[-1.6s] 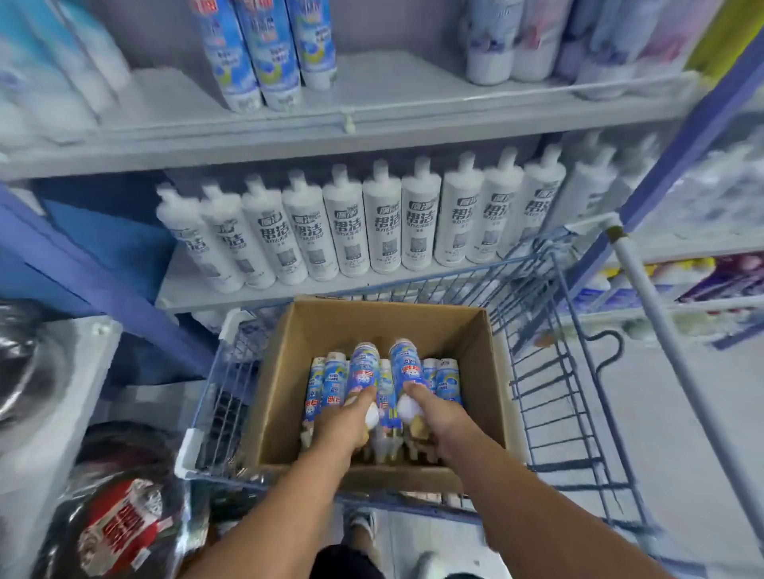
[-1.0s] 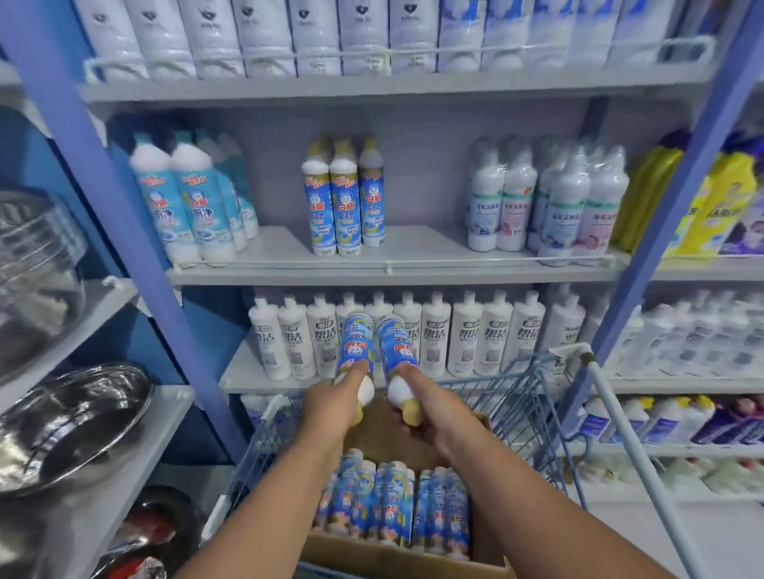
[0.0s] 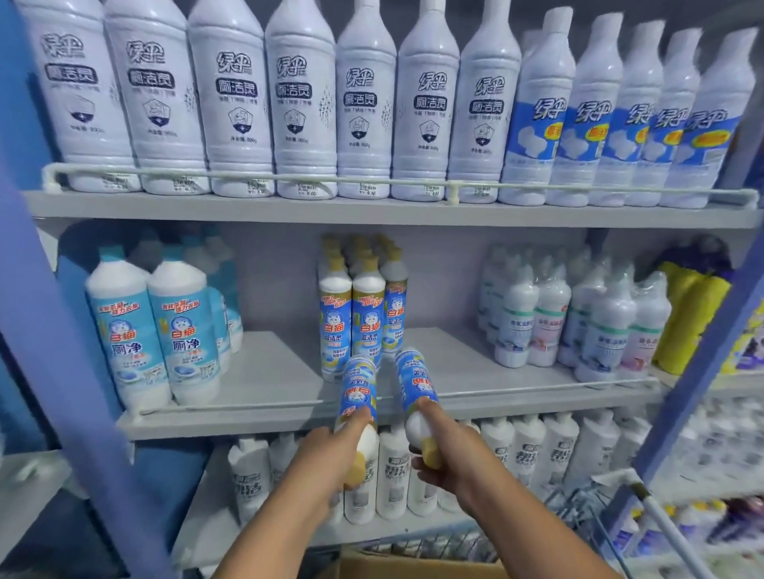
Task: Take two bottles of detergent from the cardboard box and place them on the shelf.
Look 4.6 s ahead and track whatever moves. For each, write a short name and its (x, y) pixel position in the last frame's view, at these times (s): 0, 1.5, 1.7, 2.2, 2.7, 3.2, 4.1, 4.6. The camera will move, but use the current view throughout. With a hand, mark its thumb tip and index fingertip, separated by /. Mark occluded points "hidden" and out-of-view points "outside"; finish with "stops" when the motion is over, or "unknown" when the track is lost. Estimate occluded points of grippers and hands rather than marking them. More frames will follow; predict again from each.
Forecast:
blue-label detergent bottle with yellow cap: (357, 412) (373, 340) (377, 334) (371, 330) (368, 334) (368, 335) (371, 333) (377, 334)
blue-label detergent bottle with yellow cap: (418, 400) (413, 325) (407, 319) (404, 308) (403, 307) (401, 311) (402, 310) (395, 300)
left hand: (368, 404)/(357, 436) (382, 280)/(370, 314) (390, 279)/(377, 299) (387, 353)/(362, 341) (381, 388)/(362, 356) (380, 391)/(364, 359) (382, 388)/(365, 361) (380, 386)/(369, 367)
right hand: (417, 398)/(411, 424) (410, 281)/(410, 300) (400, 275)/(400, 287) (395, 347)/(396, 324) (387, 356)/(398, 340) (390, 358)/(401, 340) (389, 357)/(404, 342) (402, 354)/(406, 342)

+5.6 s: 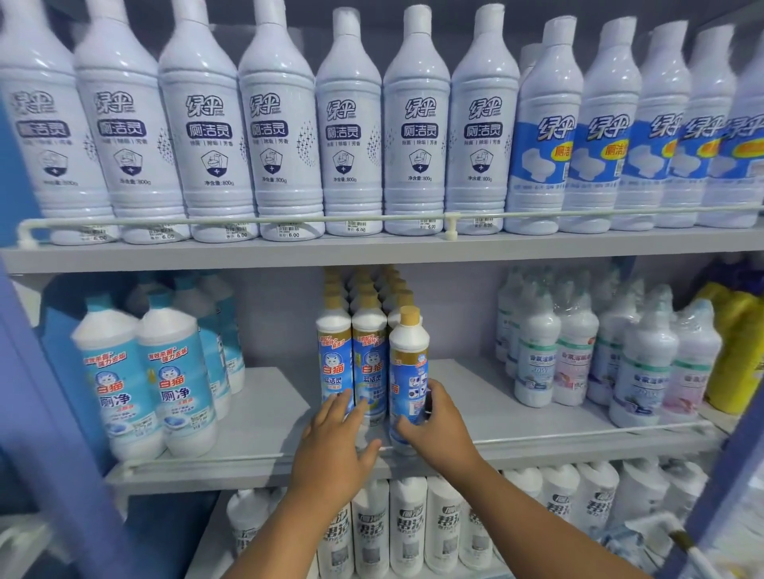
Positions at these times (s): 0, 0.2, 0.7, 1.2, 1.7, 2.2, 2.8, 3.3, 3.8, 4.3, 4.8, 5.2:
left hand: (380, 434)/(363, 389) (383, 438)/(365, 393) (382, 435)/(365, 391) (388, 443)/(370, 394) (386, 479)/(373, 429) outside/(412, 552) outside outside outside outside outside outside
right hand: (396, 420)/(411, 387) (389, 416)/(420, 389) (398, 421)/(419, 392) (401, 423)/(412, 398) (419, 467)/(431, 431) outside/(500, 574) outside outside outside outside outside outside

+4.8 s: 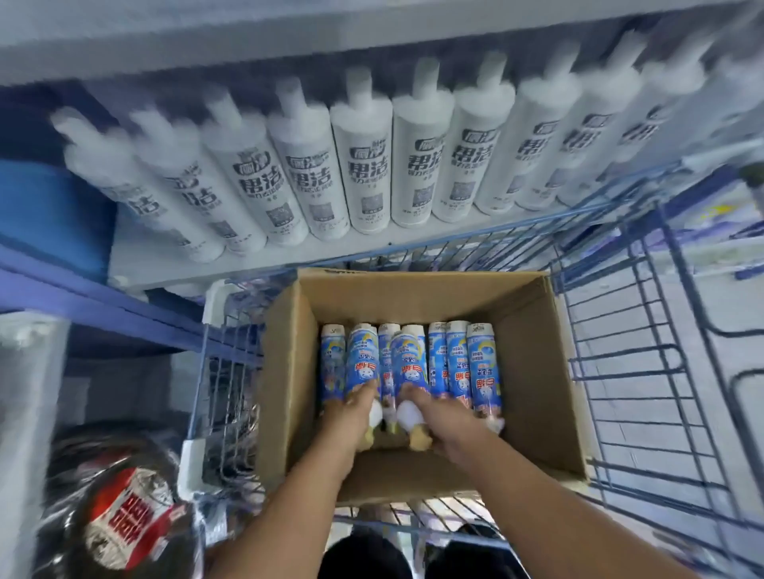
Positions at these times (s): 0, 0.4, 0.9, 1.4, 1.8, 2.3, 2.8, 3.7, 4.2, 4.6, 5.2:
blue-label detergent bottle with yellow cap: (363, 372) (364, 391) (307, 408) (25, 254) outside outside outside outside outside outside outside
blue-label detergent bottle with yellow cap: (411, 375) (426, 380) (425, 367) (295, 198) outside outside outside hidden outside outside outside
left hand: (376, 371)/(358, 401) (379, 416)/(377, 432) (317, 488)/(344, 478) unknown
right hand: (400, 383)/(409, 409) (425, 414)/(419, 438) (445, 478)/(418, 485) unknown

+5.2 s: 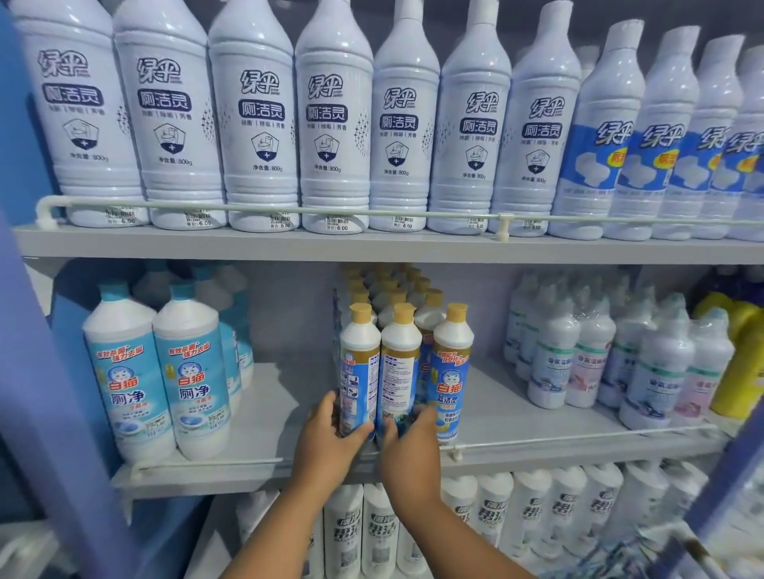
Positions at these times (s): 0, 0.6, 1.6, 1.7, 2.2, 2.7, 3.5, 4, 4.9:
blue-label detergent bottle with yellow cap: (358, 374) (361, 373) (362, 374) (362, 373) (362, 376) (364, 378) (361, 376) (362, 380) (379, 389)
left hand: (376, 426)/(355, 395) (369, 433)/(351, 402) (375, 432)/(353, 409) (376, 432)/(353, 411) (380, 429)/(356, 411) (382, 431)/(359, 414) (378, 431)/(356, 415) (380, 447)/(356, 424) outside
right hand: (391, 418)/(404, 408) (388, 425)/(409, 389) (391, 424)/(405, 401) (394, 424)/(404, 404) (439, 412)/(450, 383) (439, 421)/(437, 393) (431, 417)/(433, 394) (433, 445)/(438, 422) outside

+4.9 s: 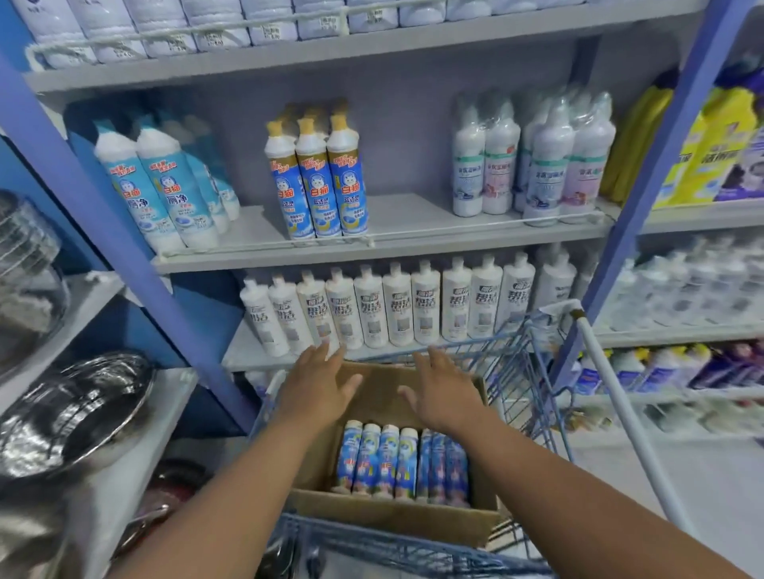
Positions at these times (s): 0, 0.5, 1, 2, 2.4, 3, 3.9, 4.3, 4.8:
blue-label detergent bottle with yellow cap: (347, 458) (347, 458) (347, 458) (347, 454) (347, 453) (353, 429) (370, 388) (380, 316) (374, 227)
blue-label detergent bottle with yellow cap: (458, 474) (458, 474) (458, 474) (466, 480) (464, 480) (448, 454) (427, 386) (428, 320) (420, 240)
left hand: (358, 372)/(340, 342) (375, 429)/(356, 404) (363, 442)/(352, 445) (347, 470)/(339, 486) (355, 475)/(337, 480) (363, 430)/(359, 452) (375, 394)/(382, 411) (378, 325)/(393, 348) (371, 221)/(378, 247)
right hand: (401, 384)/(417, 348) (427, 448)/(446, 417) (419, 451)/(446, 450) (440, 495)/(447, 511) (441, 495)/(460, 508) (425, 445)/(431, 465) (422, 390)/(424, 416) (430, 326)/(428, 350) (411, 234)/(406, 259)

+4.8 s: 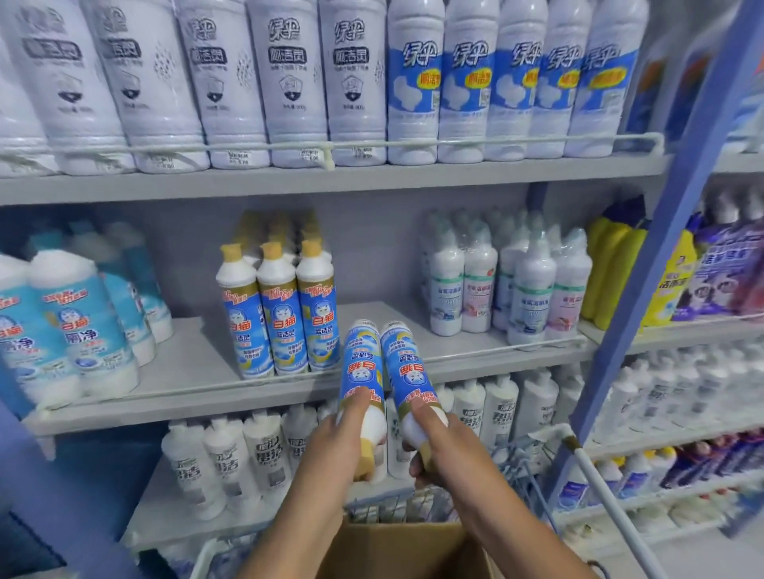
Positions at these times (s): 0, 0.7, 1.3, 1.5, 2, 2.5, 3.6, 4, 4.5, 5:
blue-label detergent bottle with yellow cap: (363, 382) (358, 367) (359, 363) (360, 356) (358, 317) (356, 308) stops
blue-label detergent bottle with yellow cap: (411, 381) (396, 364) (396, 360) (397, 352) (395, 316) (389, 302) stops
left hand: (366, 385)/(371, 411) (362, 359)/(361, 376) (387, 401)/(359, 349) (392, 390)/(367, 344) (376, 287)/(353, 306) (370, 252)/(338, 247) (363, 250)/(345, 247) (364, 255)/(358, 245) (360, 255)/(357, 242) (363, 257)/(352, 249)
right hand: (415, 399)/(406, 425) (389, 384)/(396, 385) (391, 410)/(399, 351) (390, 387)/(399, 339) (388, 297)/(389, 296) (376, 253)/(399, 279) (377, 247)/(376, 234) (386, 246)/(385, 241) (379, 251)/(387, 248) (380, 252)/(379, 245)

